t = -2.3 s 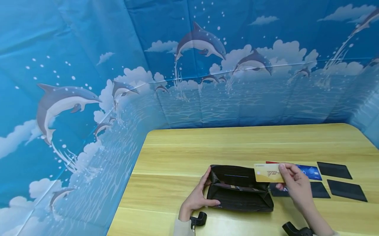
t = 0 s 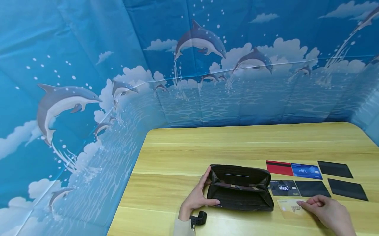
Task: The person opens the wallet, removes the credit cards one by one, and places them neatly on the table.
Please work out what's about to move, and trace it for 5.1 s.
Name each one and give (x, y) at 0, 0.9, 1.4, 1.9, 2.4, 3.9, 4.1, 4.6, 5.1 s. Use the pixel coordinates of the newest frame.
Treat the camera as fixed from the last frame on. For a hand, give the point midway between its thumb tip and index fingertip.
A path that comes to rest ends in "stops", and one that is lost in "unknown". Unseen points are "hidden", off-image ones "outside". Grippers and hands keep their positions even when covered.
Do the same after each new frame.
right hand: (310, 203) (306, 193) (261, 177) (241, 179) (243, 175) (247, 179) (247, 179) (247, 179) (249, 182)

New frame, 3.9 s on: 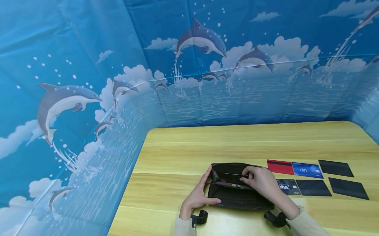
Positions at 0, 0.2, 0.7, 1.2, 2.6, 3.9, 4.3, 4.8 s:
black card: (236, 175) (236, 175) (236, 176) (237, 179) (237, 175) (237, 173) (238, 171) (240, 167)

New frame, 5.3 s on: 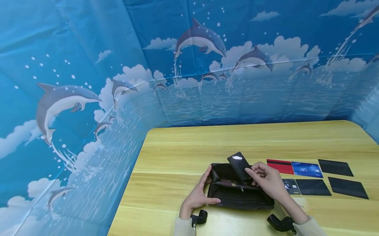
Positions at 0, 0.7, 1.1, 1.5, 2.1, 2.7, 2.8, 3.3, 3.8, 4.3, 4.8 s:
black card: (240, 166) (246, 167) (249, 170) (254, 170) (259, 172) (268, 173) (273, 174) (306, 184) (322, 197) (327, 206) (328, 208)
right hand: (254, 172) (260, 167) (263, 166) (267, 165) (276, 173) (285, 173) (289, 172) (324, 178) (340, 191) (348, 202) (348, 204)

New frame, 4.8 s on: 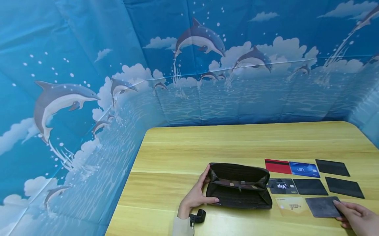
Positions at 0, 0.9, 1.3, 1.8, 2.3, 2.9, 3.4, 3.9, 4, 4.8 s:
right hand: (345, 204) (348, 205) (349, 206) (348, 205) (349, 205) (349, 206) (349, 206) (348, 196) (344, 192) (267, 168)

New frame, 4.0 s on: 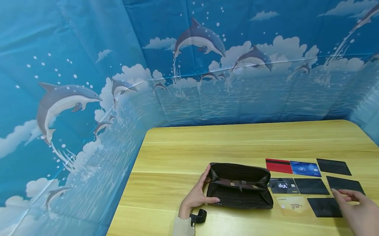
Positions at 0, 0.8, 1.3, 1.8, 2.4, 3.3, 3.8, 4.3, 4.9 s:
brown zip wallet: (240, 186) (240, 186) (239, 185) (240, 184) (241, 183) (242, 175) stops
left hand: (219, 182) (220, 182) (219, 184) (220, 182) (220, 179) (216, 172) stops
right hand: (346, 191) (268, 168) (266, 168) (266, 168) (264, 182) (263, 177) (264, 175) (264, 175) (265, 179)

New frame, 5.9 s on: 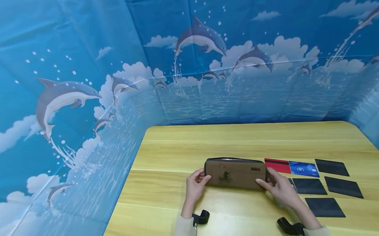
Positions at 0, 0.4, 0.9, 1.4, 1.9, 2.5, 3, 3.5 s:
right hand: (265, 177) (262, 170) (260, 173) (260, 176) (261, 179) (263, 181) (265, 182) unknown

